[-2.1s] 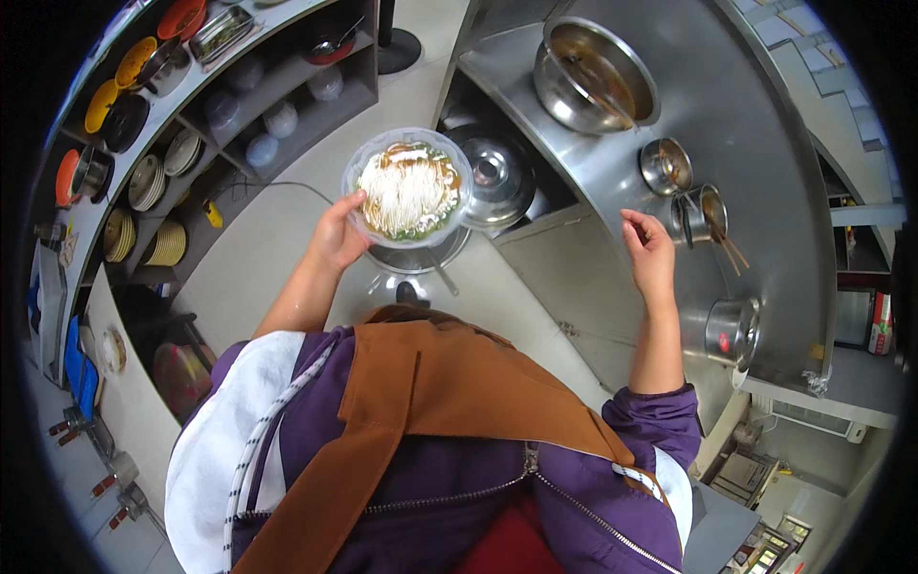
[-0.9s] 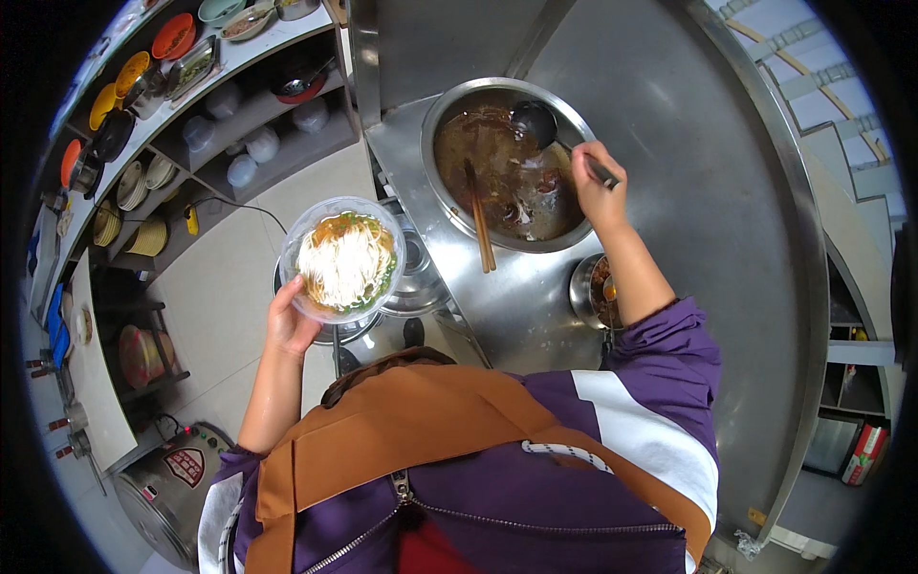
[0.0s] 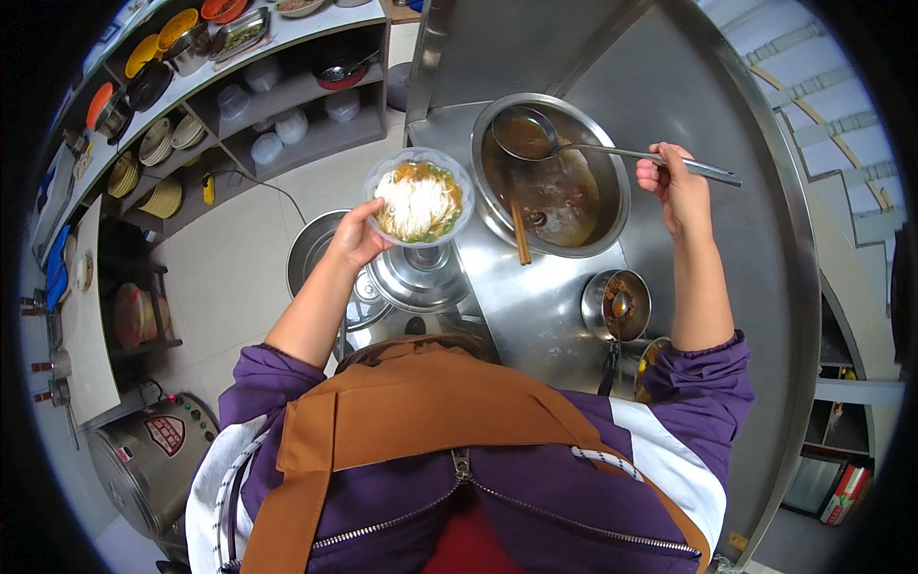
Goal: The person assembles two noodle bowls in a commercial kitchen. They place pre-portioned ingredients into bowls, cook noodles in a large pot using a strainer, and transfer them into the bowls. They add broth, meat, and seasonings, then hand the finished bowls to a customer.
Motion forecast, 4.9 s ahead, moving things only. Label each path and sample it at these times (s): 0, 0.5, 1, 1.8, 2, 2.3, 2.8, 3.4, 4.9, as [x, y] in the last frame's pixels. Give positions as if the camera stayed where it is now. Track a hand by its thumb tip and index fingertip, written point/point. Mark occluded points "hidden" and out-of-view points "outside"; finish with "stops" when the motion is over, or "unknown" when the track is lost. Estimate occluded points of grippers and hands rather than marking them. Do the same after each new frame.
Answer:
clear plastic bowl of noodles: [419, 198] [409, 199] [404, 200] [392, 215] [389, 215] [389, 213] [388, 214] [394, 217] [400, 217]
long steel ladle: [602, 149] [506, 184] [544, 160] [597, 144] [594, 139] [602, 176] stops
pair of long wooden chopsticks: [518, 227] [518, 227] [518, 227] [518, 227] [518, 227] [518, 227] [545, 218] [617, 207] [559, 214]
left hand: [378, 199]/[398, 196] [369, 201]/[389, 195] [362, 203]/[383, 198] [351, 223]/[372, 214] [350, 223]/[371, 215] [348, 222]/[371, 214] [349, 221]/[369, 214] [351, 221]/[371, 214] [357, 222]/[378, 214]
right hand: [662, 144]/[651, 149] [545, 189]/[543, 190] [618, 158]/[603, 162] [637, 123]/[625, 130] [635, 127]/[626, 135] [645, 179]/[642, 175] [543, 213]/[526, 203] [600, 208]/[592, 208] [537, 210]/[542, 209]

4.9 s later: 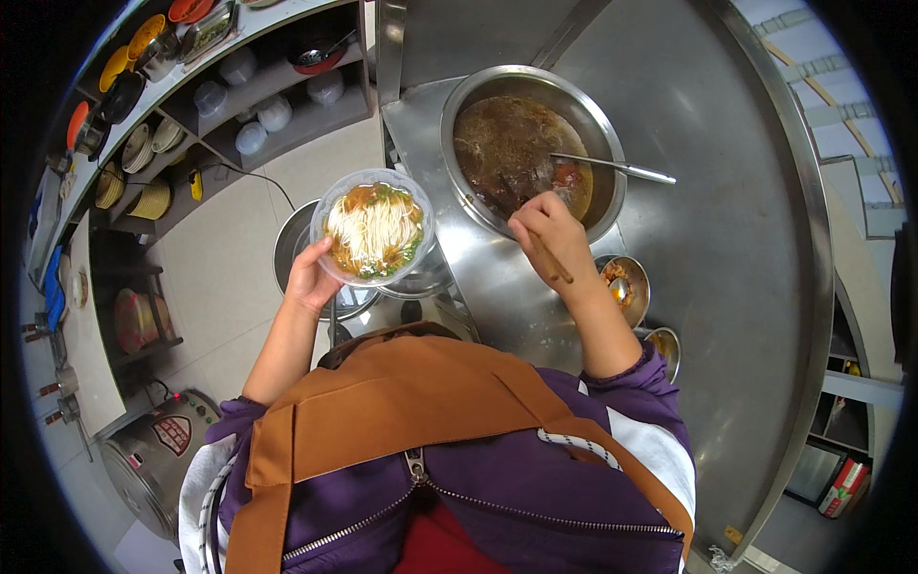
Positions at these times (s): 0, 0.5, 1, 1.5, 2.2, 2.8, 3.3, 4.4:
clear plastic bowl of noodles: [373, 227] [375, 229] [381, 227] [389, 222] [389, 220] [322, 241] [201, 334] [81, 267]
pair of long wooden chopsticks: [535, 237] [526, 195] [625, 131] [636, 135] [573, 132] [539, 335] [539, 184] hidden
brown braised pork chop: hidden [495, 171] [530, 137] [527, 138] [409, 153] [317, 245] [200, 340] [80, 274]
left hand: [327, 239]/[350, 224] [328, 239]/[351, 224] [336, 237]/[359, 223] [348, 230]/[370, 218] [346, 225]/[369, 214] [277, 264]/[303, 240] [177, 358]/[194, 334] [71, 299]/[80, 279]
right hand: [514, 224]/[520, 222] [517, 209]/[523, 204] [654, 114]/[645, 121] [667, 123]/[656, 128] [612, 118]/[594, 119] [448, 401]/[453, 374] [509, 216]/[520, 208] [155, 68]/[159, 65]

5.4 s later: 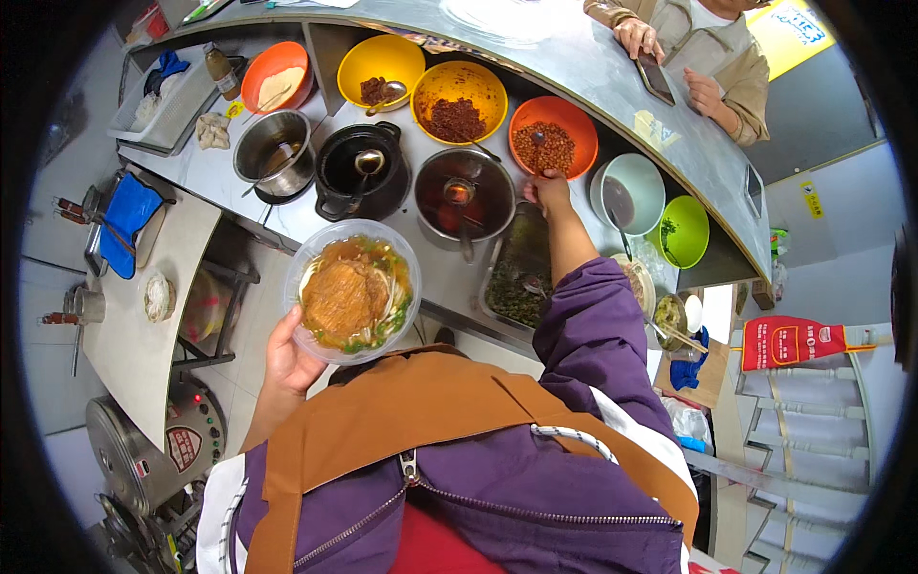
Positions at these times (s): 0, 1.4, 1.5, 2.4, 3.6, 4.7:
clear plastic bowl of noodles: [351, 291] [468, 177] [472, 177] [473, 181] [484, 181] [626, 155]
brown braised pork chop: [343, 297] [459, 186] [464, 185] [462, 187] [471, 188] [600, 148]
small metal spoon: [539, 152] [568, 160] [575, 158] [556, 181] stops
long-handled metal spoon: [621, 234] hidden hidden [609, 197] [559, 156] hidden
left hand: [295, 308]/[324, 293] [424, 181]/[439, 178] [429, 178]/[446, 177] [430, 183]/[443, 179] [442, 181]/[456, 179] [579, 96]/[596, 127]
right hand: [535, 168]/[535, 170] [577, 171]/[574, 173] [586, 171]/[581, 171] [578, 186]/[575, 186] [600, 200]/[598, 189] [629, 222]/[665, 151]

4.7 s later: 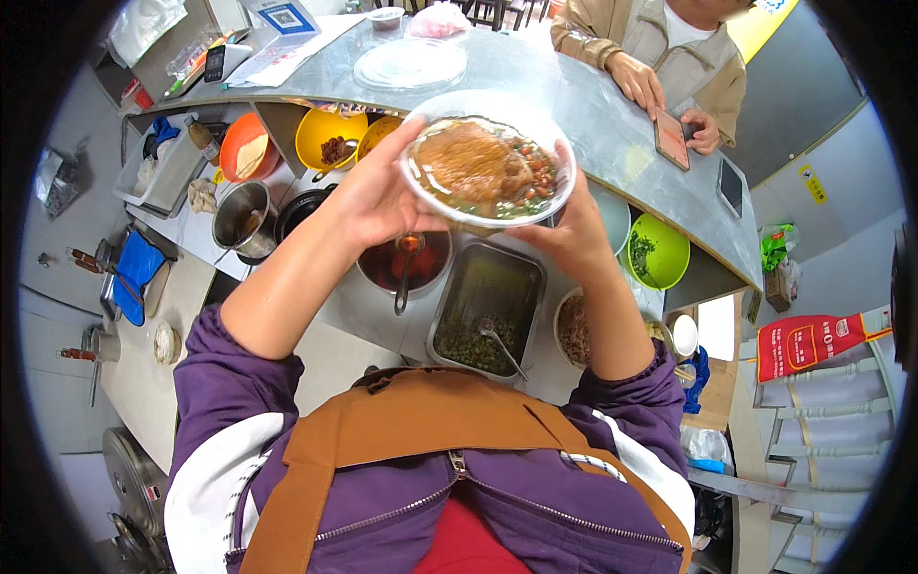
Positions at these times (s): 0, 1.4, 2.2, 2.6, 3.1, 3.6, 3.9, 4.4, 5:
clear plastic bowl of noodles: [488, 161] [589, 101] [589, 101] [589, 101] hidden hidden hidden hidden hidden
clear plastic bowl of noodles: [166, 343] [166, 343] [166, 343] [166, 343] [179, 362] [172, 372] [174, 389] [165, 393] [137, 348]
brown braised pork chop: [468, 162] [593, 105] hidden hidden hidden hidden hidden hidden hidden
left hand: [417, 119]/[464, 142] [405, 67]/[379, 53] [240, 444]/[235, 436] [216, 492]/[220, 487] [189, 474]/[196, 473] [175, 411]/[195, 413] [175, 402]/[185, 406] [172, 396]/[171, 403] [162, 342]/[163, 364]
right hand: [507, 231]/[556, 146] [606, 171]/[646, 141] [193, 302]/[186, 276] [185, 346]/[187, 336] [193, 351]/[190, 342] [173, 348]/[169, 355] [175, 360]/[172, 377] [160, 376]/[163, 398] [130, 394]/[138, 407]

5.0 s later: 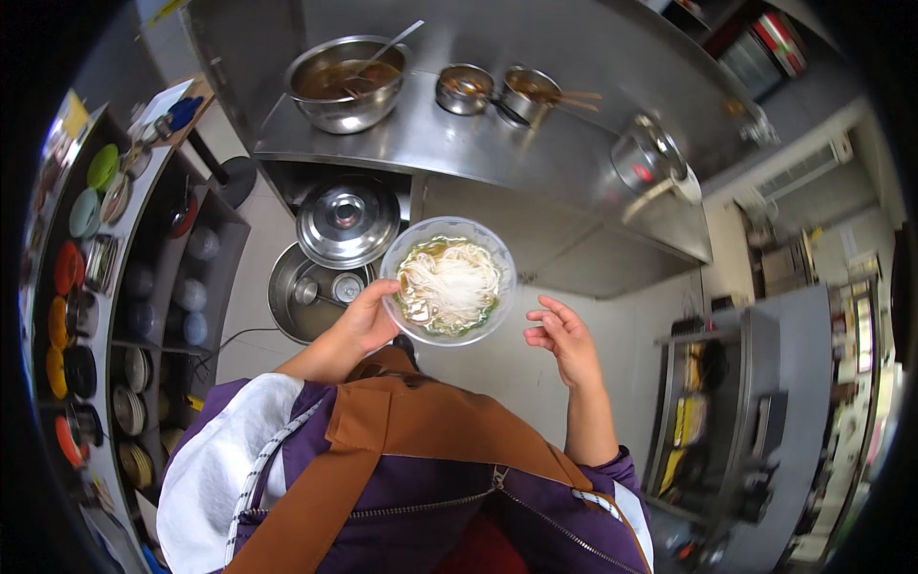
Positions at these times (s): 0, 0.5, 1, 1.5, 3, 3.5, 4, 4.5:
clear plastic bowl of noodles: [448, 281] [369, 323] [322, 370] [307, 383] [303, 378] [306, 369] [310, 360] [320, 353]
long steel ladle: [382, 52] [382, 52] [346, 115] [337, 146] [392, 176] [432, 269] [423, 191] [411, 164]
left hand: [393, 285]/[423, 275] [323, 349]/[341, 316] [303, 419]/[297, 376] [300, 455]/[287, 413] [287, 424]/[279, 394] [290, 418]/[283, 391] [293, 412]/[284, 385] [302, 407]/[293, 380]
right hand: [544, 318]/[537, 301] [484, 215]/[473, 203] [387, 66]/[393, 75] [335, 133]/[327, 135] [410, 116]/[404, 124] [406, 246]/[401, 244] [439, 161]/[429, 163] [404, 166]/[400, 167]

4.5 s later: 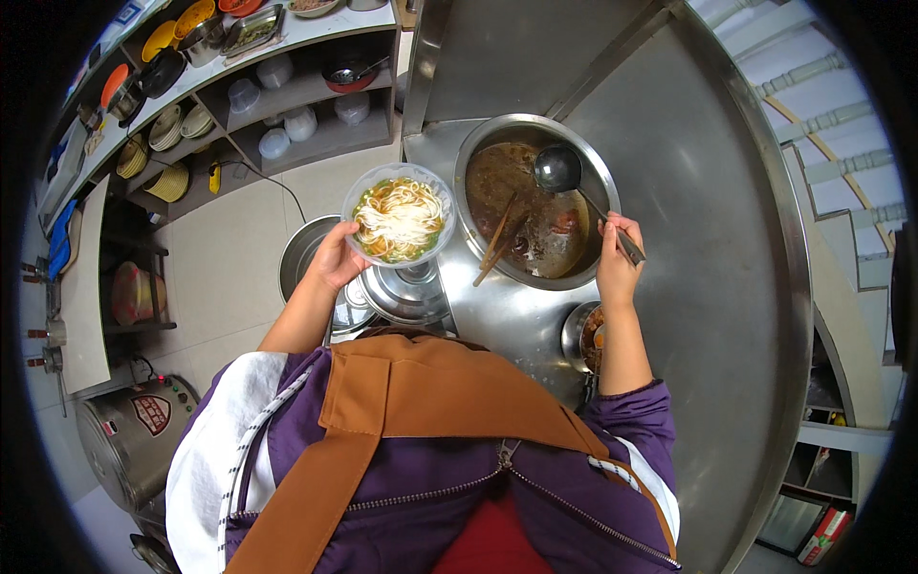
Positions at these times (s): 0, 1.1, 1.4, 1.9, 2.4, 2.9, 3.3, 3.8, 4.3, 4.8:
clear plastic bowl of noodles: [399, 215] [416, 220] [421, 222] [421, 224] [419, 229] stops
long steel ladle: [590, 202] [533, 218] [539, 220] [627, 218] [622, 225] [587, 204] stops
pair of long wooden chopsticks: [498, 244] [498, 244] [498, 244] [498, 244] [498, 244] [498, 244] [533, 226] [566, 265] [555, 224] [593, 191]
right hand: [612, 224]/[610, 221] [594, 231]/[587, 227] [580, 249]/[577, 244] [665, 237]/[660, 234] [657, 245]/[641, 258] [561, 239]/[556, 213] [543, 218]/[546, 217] [562, 249]/[558, 242] [558, 205]/[562, 206] [611, 171]/[602, 177]

